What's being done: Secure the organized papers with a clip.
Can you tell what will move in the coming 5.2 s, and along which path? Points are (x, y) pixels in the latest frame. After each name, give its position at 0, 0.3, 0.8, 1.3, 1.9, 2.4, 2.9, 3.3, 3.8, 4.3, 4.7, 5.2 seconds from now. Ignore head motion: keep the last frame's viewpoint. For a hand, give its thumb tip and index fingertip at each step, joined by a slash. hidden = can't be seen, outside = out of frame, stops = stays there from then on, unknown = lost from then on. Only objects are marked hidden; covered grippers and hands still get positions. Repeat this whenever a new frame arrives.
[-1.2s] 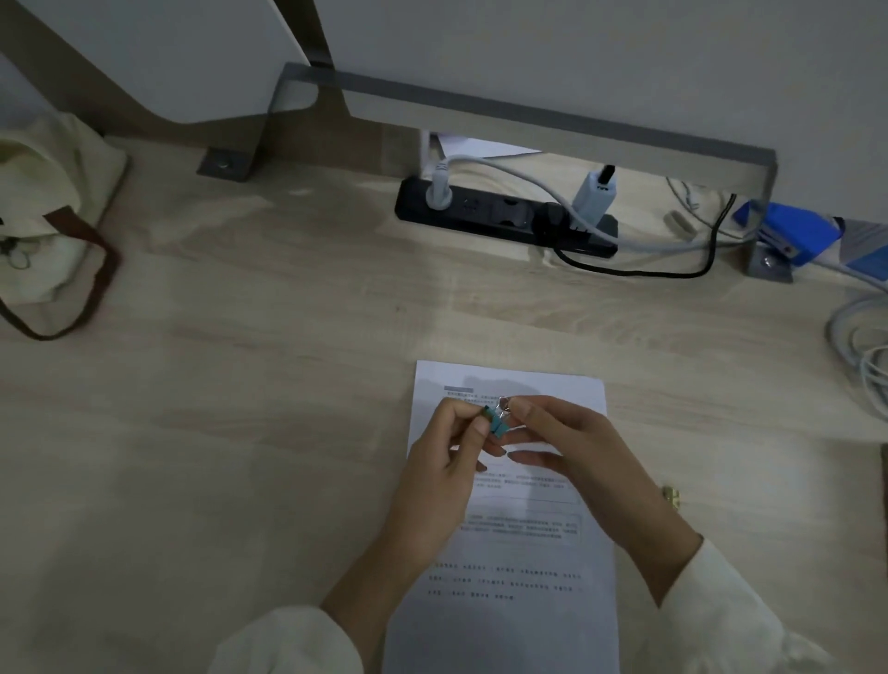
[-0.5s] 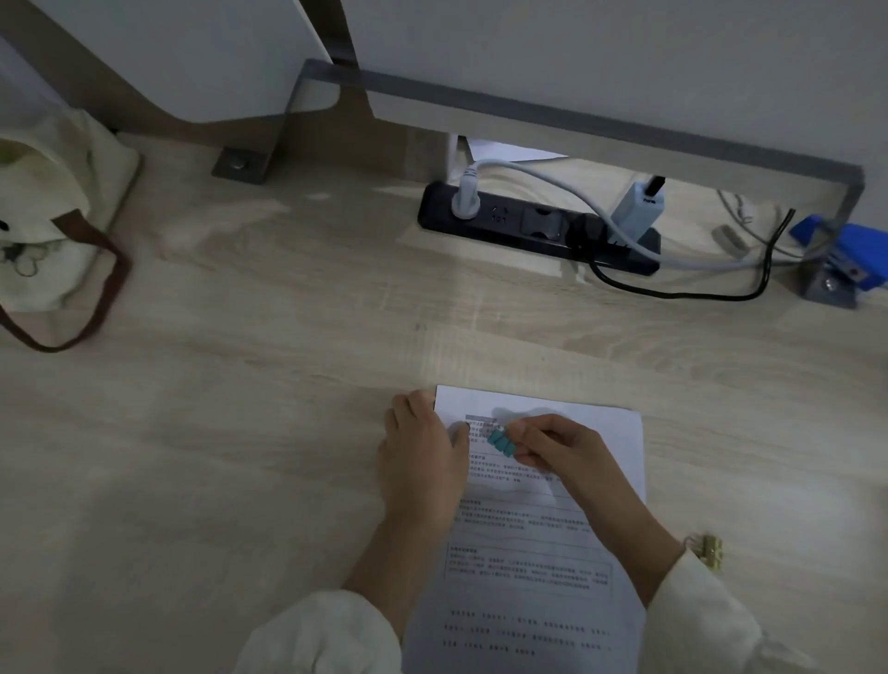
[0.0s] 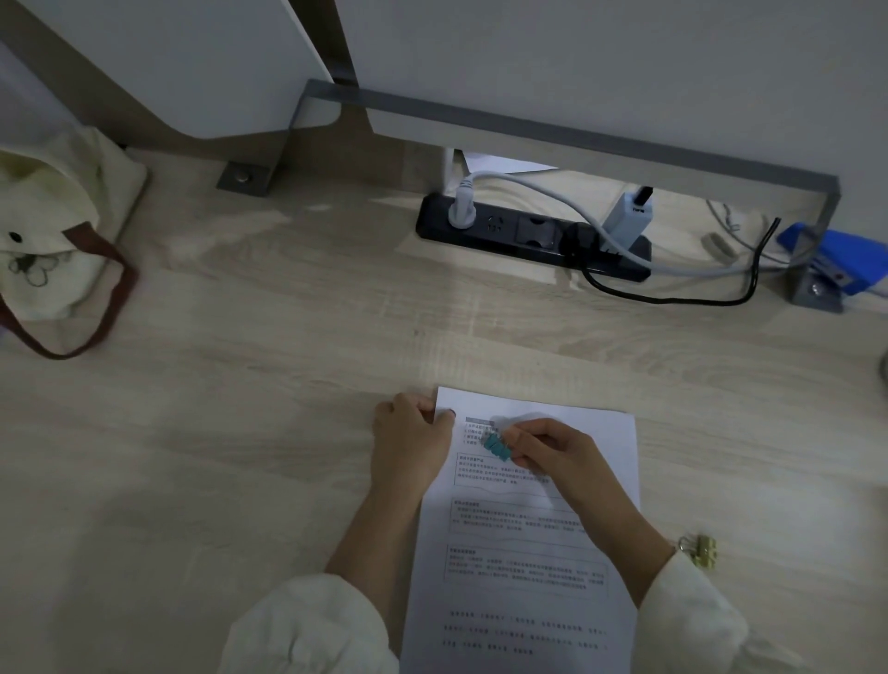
teal binder clip: (495, 445) (497, 444) (482, 400) (456, 381) (463, 417) stops
yellow binder clip: (705, 545) (705, 545) (705, 545) hidden hidden (698, 543) (720, 536) (590, 483) (577, 408) (553, 399) (544, 405) (541, 408)
stack of printed papers: (524, 539) (525, 539) (525, 535) (526, 526) (529, 528) (532, 564) (532, 564) (532, 564) (529, 542) stops
left hand: (452, 408)/(443, 413) (446, 405)/(445, 416) (448, 405)/(451, 412) (449, 407)/(455, 404) (447, 407)/(444, 408) (469, 462)/(443, 405) (523, 494)/(500, 437) (582, 479)/(596, 486) (537, 415)/(525, 376) (534, 409)/(524, 400) (530, 400)/(530, 402) (520, 399)/(524, 401)
right hand: (507, 427)/(498, 432) (508, 429)/(501, 430) (489, 388)/(488, 383) (465, 364)/(461, 366) (492, 356)/(479, 350) (696, 537)/(704, 531) (709, 521)/(719, 548) (586, 463)/(587, 455) (576, 398)/(580, 401) (548, 383)/(552, 385) (539, 385)/(543, 393) (534, 389)/(533, 395)

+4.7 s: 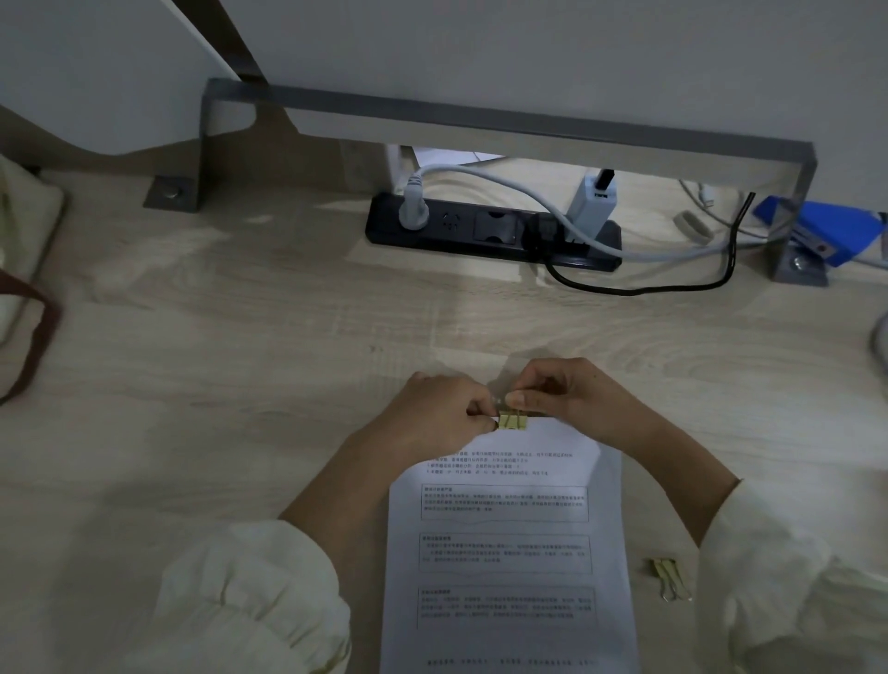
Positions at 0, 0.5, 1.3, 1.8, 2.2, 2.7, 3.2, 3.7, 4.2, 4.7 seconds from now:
yellow binder clip: (666, 571) (666, 571) (670, 572) (658, 543) (586, 484) (591, 466) (582, 457) (581, 459) (574, 464) (565, 471)
stack of printed papers: (506, 567) (505, 570) (508, 616) (508, 616) (508, 616) (508, 616) (497, 620) (499, 622) (497, 630) (488, 627)
left hand: (496, 416)/(499, 416) (487, 415)/(493, 414) (580, 456)/(555, 409) (554, 452)/(570, 442) (598, 489)/(584, 476) (586, 479)/(576, 448) (560, 458)/(555, 460) (561, 463)/(557, 463) (560, 470)/(550, 460) (537, 470)/(538, 443)
right hand: (505, 398)/(510, 406) (499, 403)/(499, 410) (649, 605)/(657, 568) (670, 533)/(659, 557) (589, 470)/(590, 486) (597, 455)/(598, 450) (575, 432)/(576, 435) (568, 432)/(570, 434) (552, 438)/(560, 440) (548, 443)/(557, 447)

